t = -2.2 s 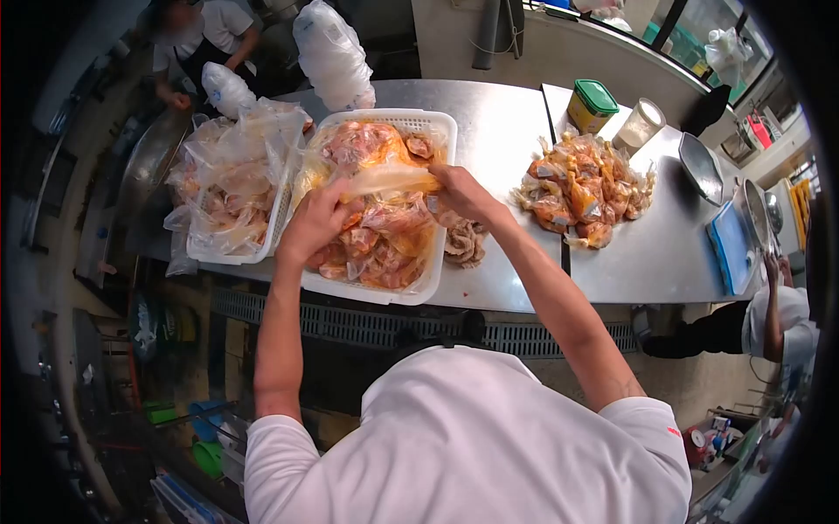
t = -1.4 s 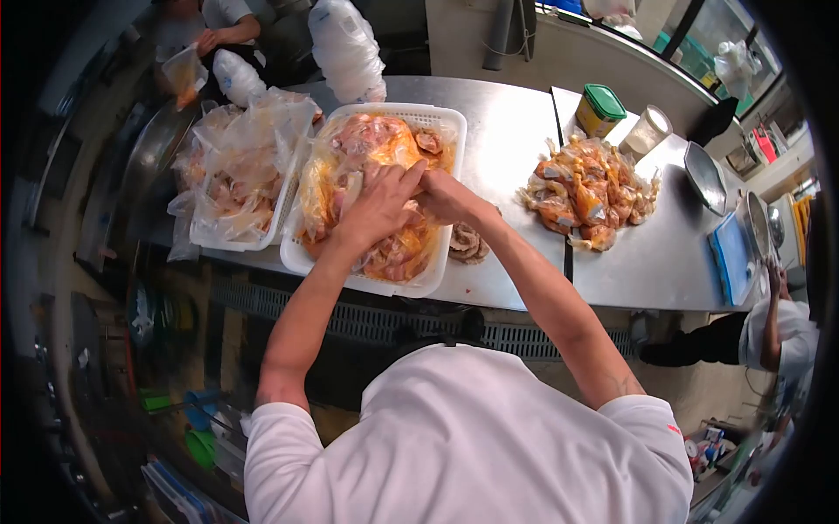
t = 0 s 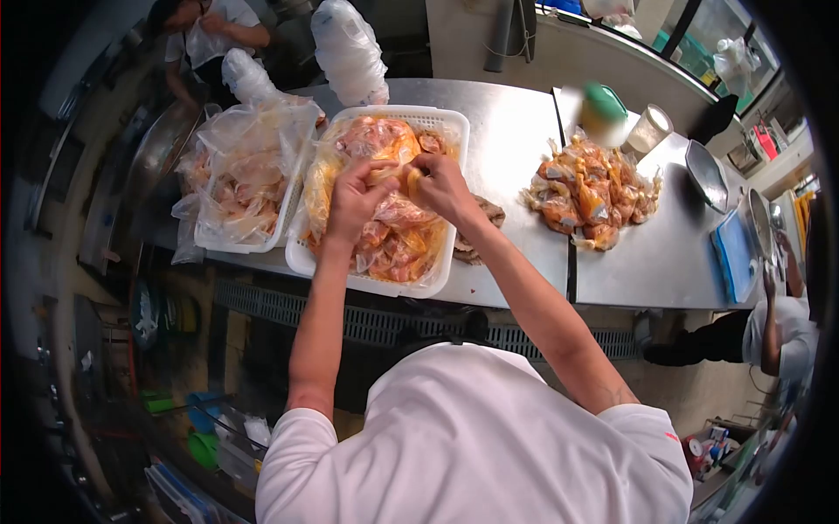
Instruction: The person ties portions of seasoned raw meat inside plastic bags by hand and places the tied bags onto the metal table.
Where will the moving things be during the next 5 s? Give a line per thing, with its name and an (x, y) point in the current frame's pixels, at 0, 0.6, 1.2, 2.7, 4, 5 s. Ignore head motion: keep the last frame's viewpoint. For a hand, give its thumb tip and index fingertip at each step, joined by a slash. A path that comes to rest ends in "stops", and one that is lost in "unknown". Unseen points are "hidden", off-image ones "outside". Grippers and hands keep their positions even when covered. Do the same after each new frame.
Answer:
plastic bag of seasoned meat: (410, 196) (441, 193) (500, 227) hidden hidden hidden
plastic bag of seasoned meat: hidden hidden hidden (406, 210) (418, 210) (423, 205)
left hand: (397, 186)/(398, 166) (426, 174)/(424, 169) (514, 214)/(509, 207) (379, 178)/(367, 177) (419, 222)/(425, 213) (417, 189)/(404, 186)
right hand: (409, 177)/(412, 180) (445, 181)/(436, 182) (505, 220)/(509, 211) (436, 172)/(434, 171) (412, 183)/(413, 175) (424, 199)/(419, 190)

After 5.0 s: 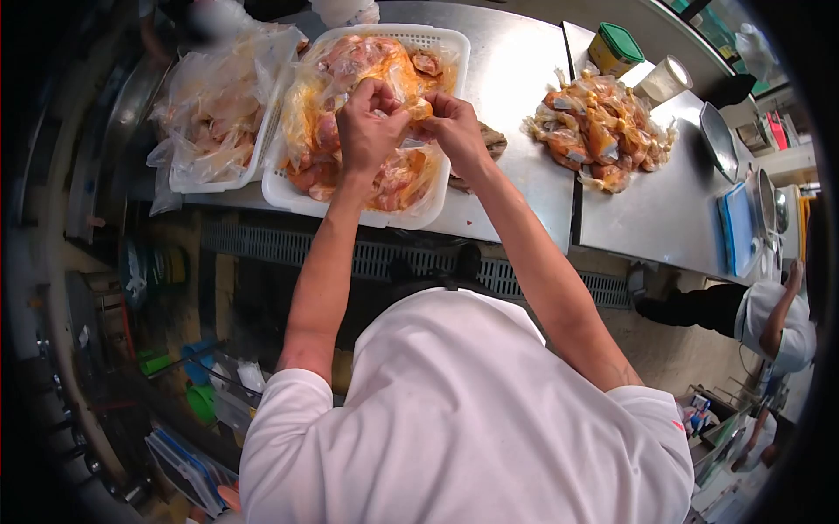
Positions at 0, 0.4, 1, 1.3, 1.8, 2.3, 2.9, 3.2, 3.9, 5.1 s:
plastic bag of seasoned meat: (414, 123) (448, 113) (603, 121) hidden hidden hidden hidden hidden hidden hidden
plastic bag of seasoned meat: hidden hidden hidden hidden (400, 169) (404, 165) (388, 153) (401, 158) (403, 121) (358, 140)
left hand: (407, 105)/(392, 100) (441, 117)/(441, 105) (396, 101)/(390, 92) (380, 123)/(372, 108) (336, 170)/(337, 153) (395, 147)/(392, 154) (362, 145)/(361, 142) (389, 148)/(387, 120) (402, 101)/(400, 82) (391, 142)/(397, 138)
right hand: (415, 117)/(411, 106) (449, 119)/(446, 112) (601, 106)/(619, 95) (589, 123)/(613, 102) (598, 133)/(613, 110) (422, 160)/(406, 130) (405, 124)/(407, 113) (391, 114)/(396, 101) (407, 107)/(434, 49) (368, 120)/(362, 118)

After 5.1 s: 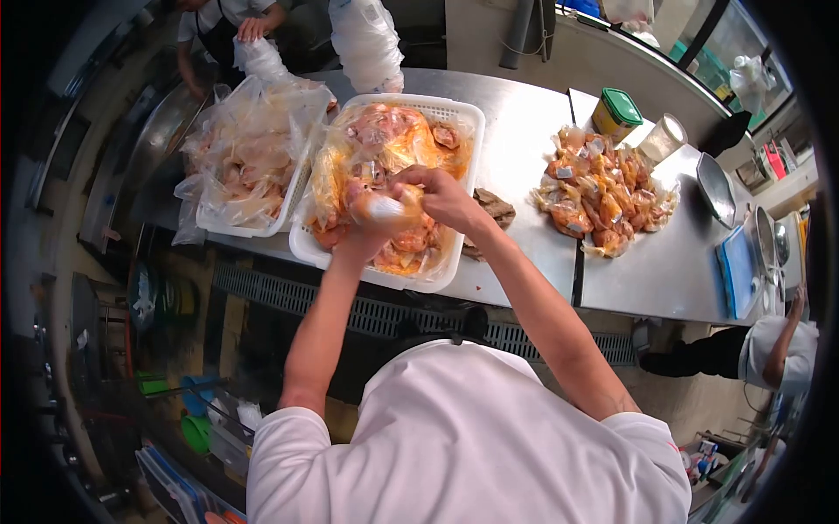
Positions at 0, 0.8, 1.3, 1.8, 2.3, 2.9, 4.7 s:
plastic bag of seasoned meat: (385, 210) (436, 216) (512, 208) hidden hidden hidden hidden
plastic bag of seasoned meat: hidden hidden hidden (410, 175) (414, 178) (412, 175) (428, 202)
left hand: (414, 214)/(419, 210) (433, 201)/(429, 191) (501, 242)/(502, 241) (414, 171)/(414, 159) (390, 145)/(385, 133) (423, 165)/(425, 154) (411, 184)/(415, 174)
right hand: (397, 193)/(391, 191) (439, 208)/(437, 209) (528, 196)/(536, 194) (489, 190)/(497, 163) (425, 158)/(418, 135) (415, 194)/(418, 147) (411, 173)/(410, 181)

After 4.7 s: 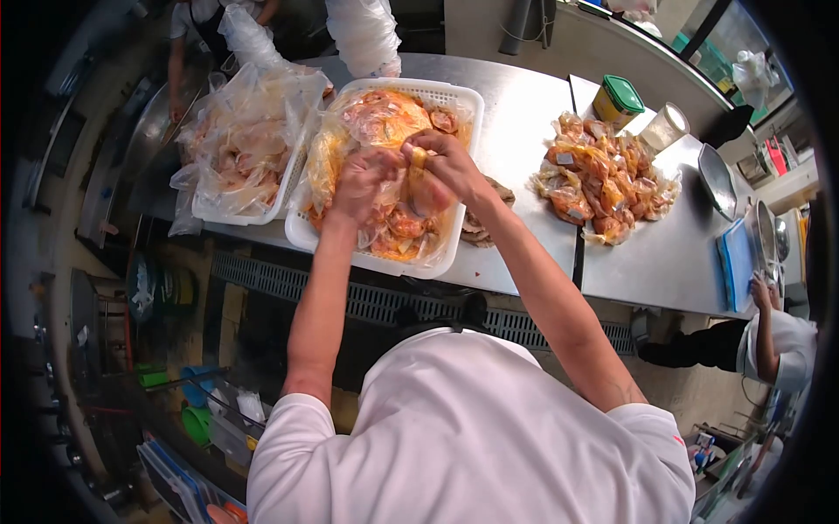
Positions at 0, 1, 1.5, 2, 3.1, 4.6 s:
plastic bag of seasoned meat: (426, 186) (457, 199) (620, 163) hidden hidden hidden
plastic bag of seasoned meat: hidden hidden (402, 123) (409, 131) (415, 140) (423, 174)
left hand: (408, 168)/(412, 158) (461, 188)/(458, 182) (378, 159)/(373, 148) (380, 132)/(387, 120) (385, 104)/(378, 86) (413, 158)/(410, 147)
right hand: (408, 156)/(407, 165) (460, 197)/(466, 194) (621, 154)/(637, 145) (436, 156)/(440, 121) (416, 178)/(415, 177) (428, 166)/(425, 165)

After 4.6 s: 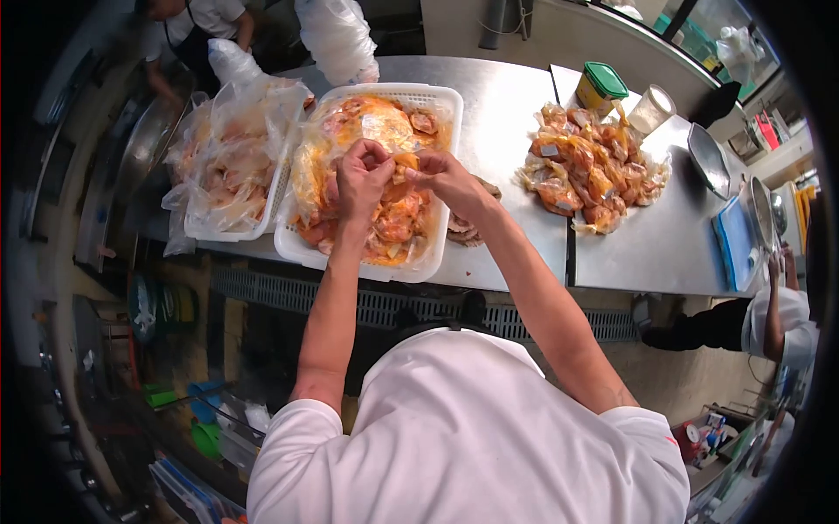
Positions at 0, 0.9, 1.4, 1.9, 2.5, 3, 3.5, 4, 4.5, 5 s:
plastic bag of seasoned meat: (401, 179) (588, 143) hidden hidden hidden hidden hidden hidden hidden hidden
plastic bag of seasoned meat: hidden (387, 126) (389, 139) (372, 156) (405, 146) (395, 194) (381, 190) (404, 174) (472, 187) hidden
left hand: (392, 164)/(387, 153) (360, 181)/(358, 175) (375, 123)/(370, 119) (353, 139)/(330, 150) (360, 110)/(347, 114) (366, 197)/(379, 177) (366, 163)/(382, 156) (393, 158)/(385, 146) (470, 184)/(462, 177) (402, 137)/(394, 127)
right hand: (405, 171)/(403, 170) (582, 138)/(593, 131) (434, 155)/(433, 130) (406, 139)/(412, 125) (406, 179)/(401, 170) (413, 196)/(409, 182) (388, 167)/(373, 163) (407, 170)/(408, 163) (457, 191)/(467, 177) (555, 140)/(571, 124)

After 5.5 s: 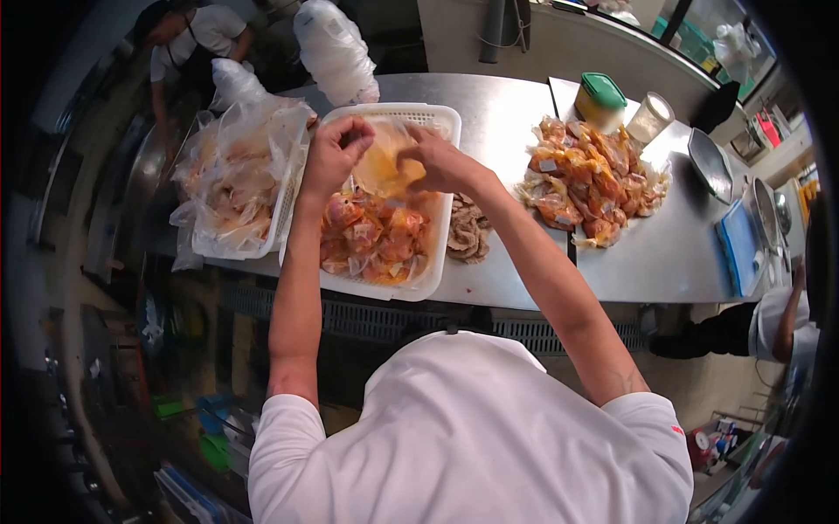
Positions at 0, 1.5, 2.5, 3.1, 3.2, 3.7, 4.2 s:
plastic bag of seasoned meat: (385, 162) (389, 201) (436, 193) (560, 155) (594, 147) hidden hidden
left hand: (370, 134)/(369, 134) (393, 216)/(396, 207) (428, 186)/(425, 174) (441, 185)/(443, 182) (399, 187)/(399, 179) (342, 208)/(337, 203) (281, 178)/(271, 171)
right hand: (413, 188)/(404, 164) (416, 184)/(410, 178) (436, 189)/(432, 183) (576, 152)/(582, 139) (605, 144)/(618, 129) (544, 149)/(561, 128) (524, 166)/(530, 143)

